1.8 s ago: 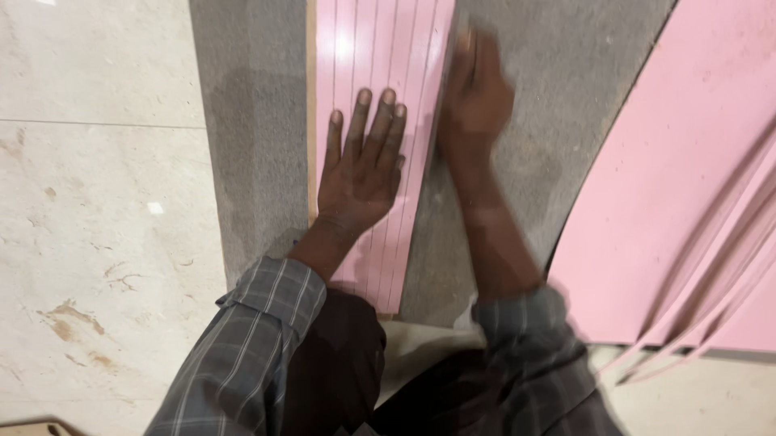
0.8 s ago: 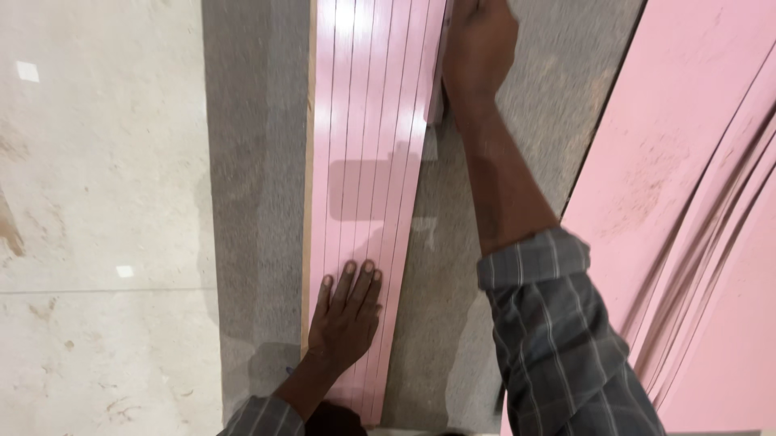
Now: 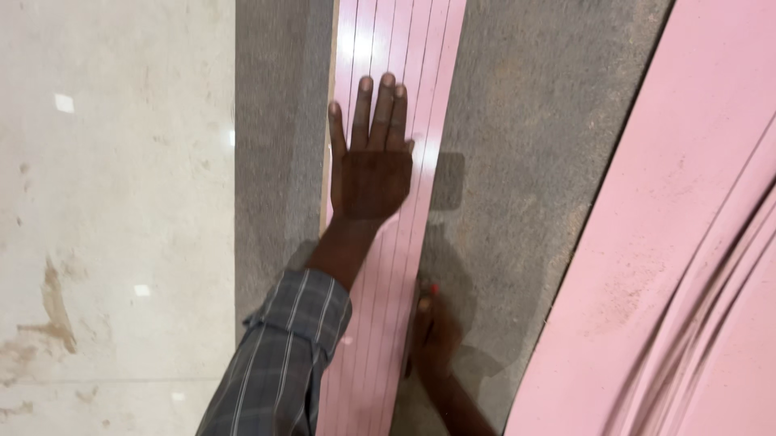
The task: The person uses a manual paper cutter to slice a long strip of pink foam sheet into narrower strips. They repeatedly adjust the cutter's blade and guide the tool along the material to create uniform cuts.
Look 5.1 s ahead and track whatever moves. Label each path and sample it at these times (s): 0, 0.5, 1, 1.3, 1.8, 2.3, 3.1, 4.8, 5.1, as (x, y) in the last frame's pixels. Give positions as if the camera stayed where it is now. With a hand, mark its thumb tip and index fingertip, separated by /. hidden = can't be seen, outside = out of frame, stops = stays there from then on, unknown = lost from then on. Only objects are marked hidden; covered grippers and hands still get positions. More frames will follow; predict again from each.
metal hand plane with red knob: (417, 325) (467, 37) (437, 296) (443, 299) (445, 304) (445, 301) (439, 305) (452, 168) (458, 167)
left hand: (409, 141)/(397, 92) (409, 137)/(400, 86) (429, 148)/(399, 88) (451, 149)/(399, 81) (436, 104)/(368, 38) (442, 89)/(374, 27) (452, 98)/(390, 30) unknown
right hand: (426, 296)/(430, 278) outside (443, 268)/(450, 255) (450, 274)/(454, 262) (453, 274)/(457, 259) (454, 275)/(458, 260) (451, 274)/(456, 258) (468, 145)/(460, 154) (472, 136)/(464, 138)

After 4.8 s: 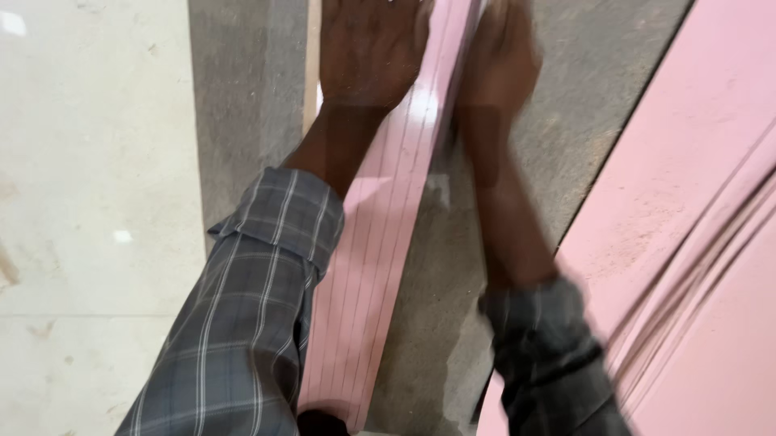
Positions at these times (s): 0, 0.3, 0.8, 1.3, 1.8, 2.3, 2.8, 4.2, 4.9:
metal hand plane with red knob: (461, 79) (470, 77) outside (442, 167) outside (443, 141) (443, 133) outside outside
right hand: (485, 46)/(472, 62) (491, 31)/(478, 40) outside (468, 99)/(467, 93) outside (467, 96)/(461, 83) (465, 105)/(463, 92) outside outside

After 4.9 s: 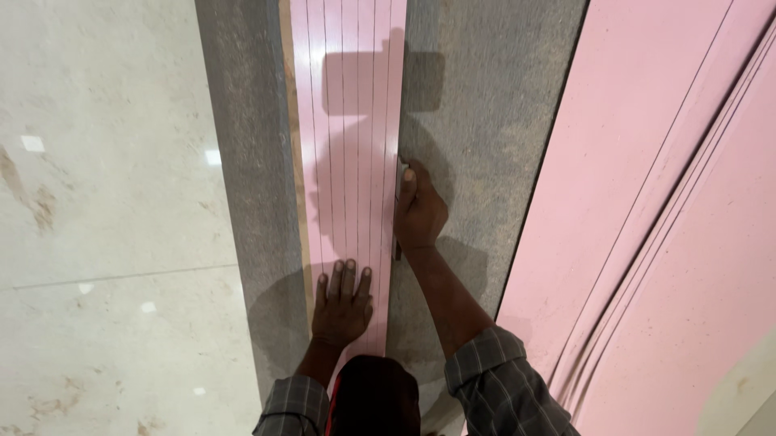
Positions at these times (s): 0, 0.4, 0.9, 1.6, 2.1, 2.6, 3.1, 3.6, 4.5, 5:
metal hand plane with red knob: (401, 208) (401, 211) (400, 265) (418, 47) (421, 38) (400, 250) outside (411, 104) outside outside
left hand: (370, 298)/(368, 272) (370, 280)/(367, 255) (382, 55)/(377, 2) (377, 64)/(375, 12) (376, 58)/(375, 3) (375, 56)/(376, 0) (378, 66)/(378, 10) (375, 61)/(375, 7) (384, 51)/(375, 2) (386, 74)/(376, 26)
right hand: (410, 178)/(410, 166) (410, 172)/(410, 160) (406, 239)/(406, 225) (422, 14)/(434, 4) outside/(426, 10) (407, 219)/(407, 209) outside (421, 63)/(427, 52) outside outside

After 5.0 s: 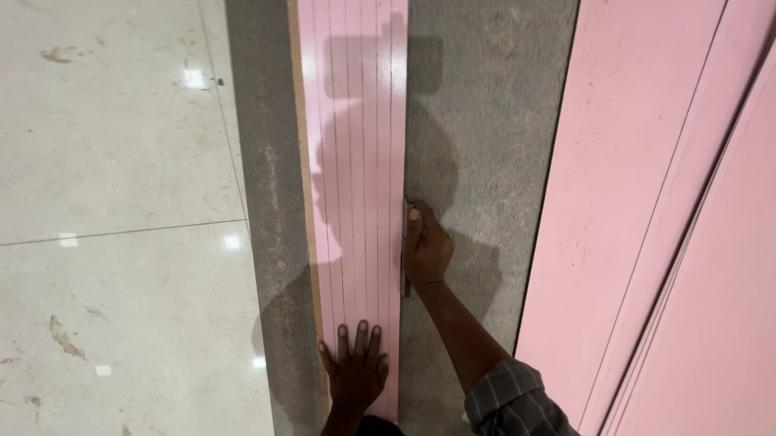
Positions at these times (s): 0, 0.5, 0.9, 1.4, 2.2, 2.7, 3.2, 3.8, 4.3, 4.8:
metal hand plane with red knob: (407, 246) (409, 241) (409, 239) (410, 262) (405, 319) (414, 231) (416, 175) (416, 207) (419, 159) (420, 85)
left hand: (384, 356)/(376, 329) (350, 238)/(328, 213) (351, 223)/(328, 195) (350, 203)/(311, 190) (347, 178)/(309, 175) (352, 183)/(308, 178) (356, 176)/(308, 175) stops
right hand: (415, 214)/(414, 202) (418, 212)/(413, 199) (415, 205)/(411, 192) (419, 238)/(417, 214) (409, 297)/(410, 276) (416, 209)/(422, 190) (421, 156)/(418, 144) (421, 180)/(421, 174) (425, 133)/(419, 138) (430, 40)/(427, 57)

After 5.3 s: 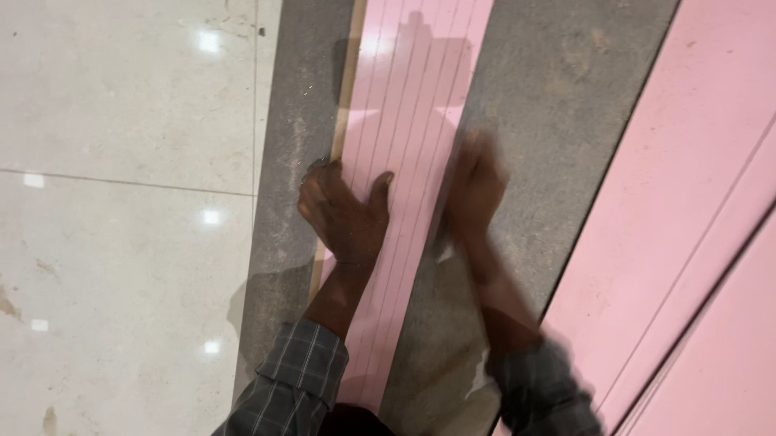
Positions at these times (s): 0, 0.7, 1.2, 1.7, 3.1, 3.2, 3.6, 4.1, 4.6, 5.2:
metal hand plane with red knob: (455, 194) (459, 180) (422, 305) (405, 350) (419, 313) (396, 382) (441, 212) (412, 356) (404, 368) (413, 339)
left hand: (388, 174)/(334, 161) (389, 173)/(336, 161) (390, 170)/(334, 158) (389, 170)/(336, 160) (373, 173)/(341, 170) (375, 177)/(344, 173) (379, 171)/(341, 166) (394, 233)/(426, 224) (404, 219)/(432, 210) (403, 200)/(444, 190)
right hand: (468, 151)/(458, 157) (467, 160)/(461, 160) (436, 258)/(436, 244) (420, 310)/(424, 289) (428, 281)/(432, 261) (410, 342)/(414, 318) (460, 174)/(450, 159) (421, 325)/(423, 302) (412, 344)/(410, 321) (427, 297)/(426, 275)

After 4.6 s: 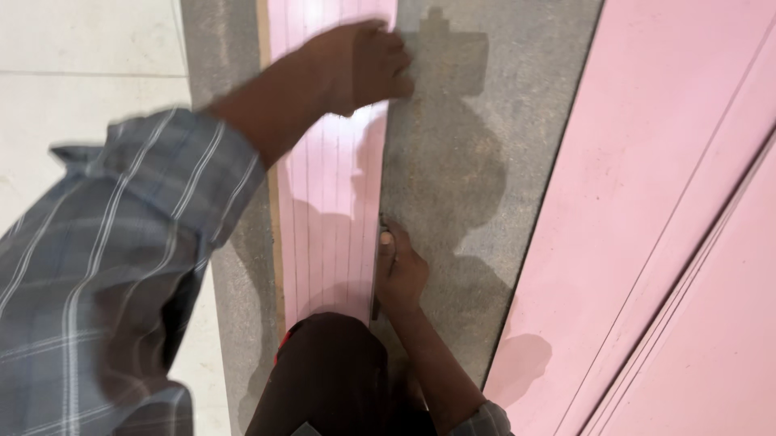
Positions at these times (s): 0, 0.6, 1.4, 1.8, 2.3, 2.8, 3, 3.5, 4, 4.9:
metal hand plane with red knob: (381, 266) (383, 229) (396, 142) (393, 187) (351, 412) outside outside outside outside outside
left hand: (363, 101)/(393, 85) (359, 78)/(403, 58) (373, 60)/(403, 36) (367, 50)/(376, 19) (234, 401)/(297, 326) outside outside outside unknown
right hand: (385, 238)/(386, 221) (389, 175)/(394, 162) (405, 104)/(404, 111) (374, 183)/(408, 142) (324, 419)/(323, 296) outside outside outside outside outside

